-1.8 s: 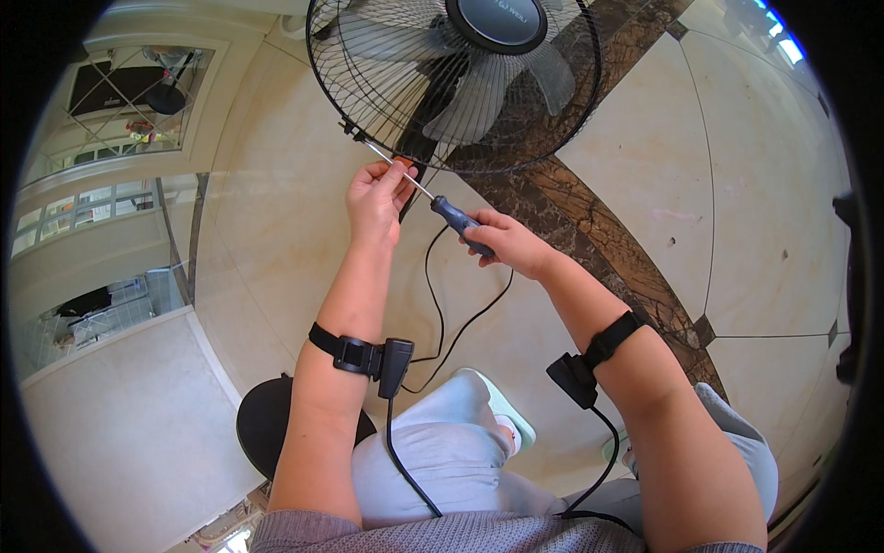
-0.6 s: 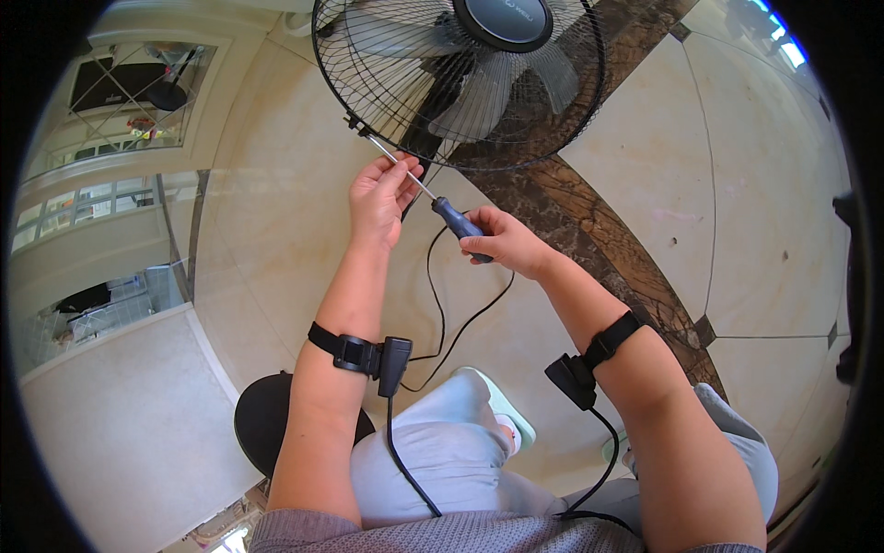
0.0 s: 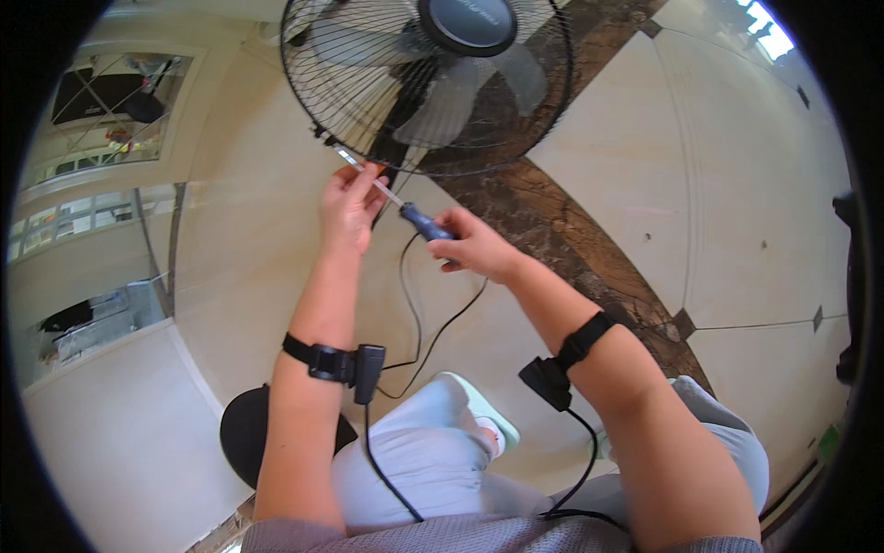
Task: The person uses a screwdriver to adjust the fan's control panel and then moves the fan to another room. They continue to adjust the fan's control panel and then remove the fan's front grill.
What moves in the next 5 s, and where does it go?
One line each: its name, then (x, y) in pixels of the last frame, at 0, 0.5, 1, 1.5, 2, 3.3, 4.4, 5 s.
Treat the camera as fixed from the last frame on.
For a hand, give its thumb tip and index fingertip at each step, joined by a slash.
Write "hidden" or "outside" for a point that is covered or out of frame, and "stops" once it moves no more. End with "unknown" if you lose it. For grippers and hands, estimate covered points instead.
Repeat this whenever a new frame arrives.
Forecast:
blue-handled screwdriver: (406, 209) (400, 210) (406, 209) (411, 208) (411, 208) (429, 202) (486, 401) (486, 401)
black wire front fan grill with round badge: (449, 41) (449, 41) (449, 41) (449, 41) (449, 41) (449, 41) (451, 31) (456, 18)
left hand: (369, 168)/(364, 168) (361, 173)/(355, 170) (365, 172)/(361, 171) (367, 167)/(366, 168) (363, 167)/(362, 165) (340, 158)/(346, 156) (281, 51)/(293, 55) (278, 63)/(283, 52)
right hand: (429, 248)/(435, 229) (423, 248)/(420, 236) (432, 239)/(428, 229) (432, 246)/(432, 229) (435, 243)/(431, 228) (450, 240)/(458, 216) (526, 127)/(519, 147) (555, 115)/(542, 136)

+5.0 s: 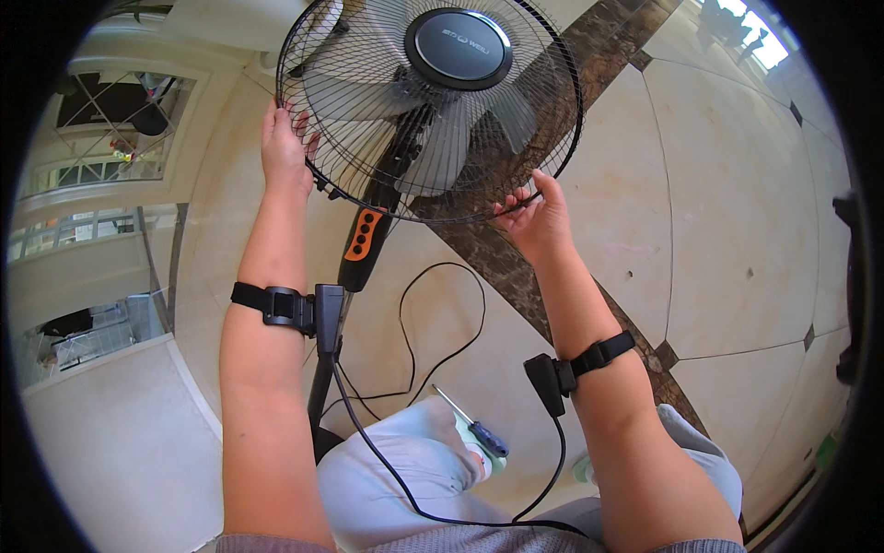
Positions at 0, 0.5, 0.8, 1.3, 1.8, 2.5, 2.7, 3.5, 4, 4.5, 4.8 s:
black wire front fan grill with round badge: (446, 72) (451, 60) (431, 50) (395, 40) (404, 37) (438, 44) (443, 48) (443, 60) (462, 79) (546, 6) hidden
left hand: (281, 108)/(286, 96) (280, 111)/(284, 96) (270, 113)/(271, 102) (273, 137)/(301, 138) (294, 168)/(316, 165) (337, 181)/(351, 182) (335, 181)/(344, 184) (287, 153)/(311, 152) (305, 149)/(321, 158) (365, 119)/(397, 146) (527, 138)/(524, 139)
right hand: (539, 163)/(528, 181) (580, 145)/(551, 182) (581, 148)/(545, 181) (591, 123)/(536, 166) (583, 126)/(537, 156) (568, 156)/(572, 148) (562, 161)/(569, 161) (549, 181)/(554, 176) (557, 194)/(559, 186) (715, 133)/(726, 118) unknown

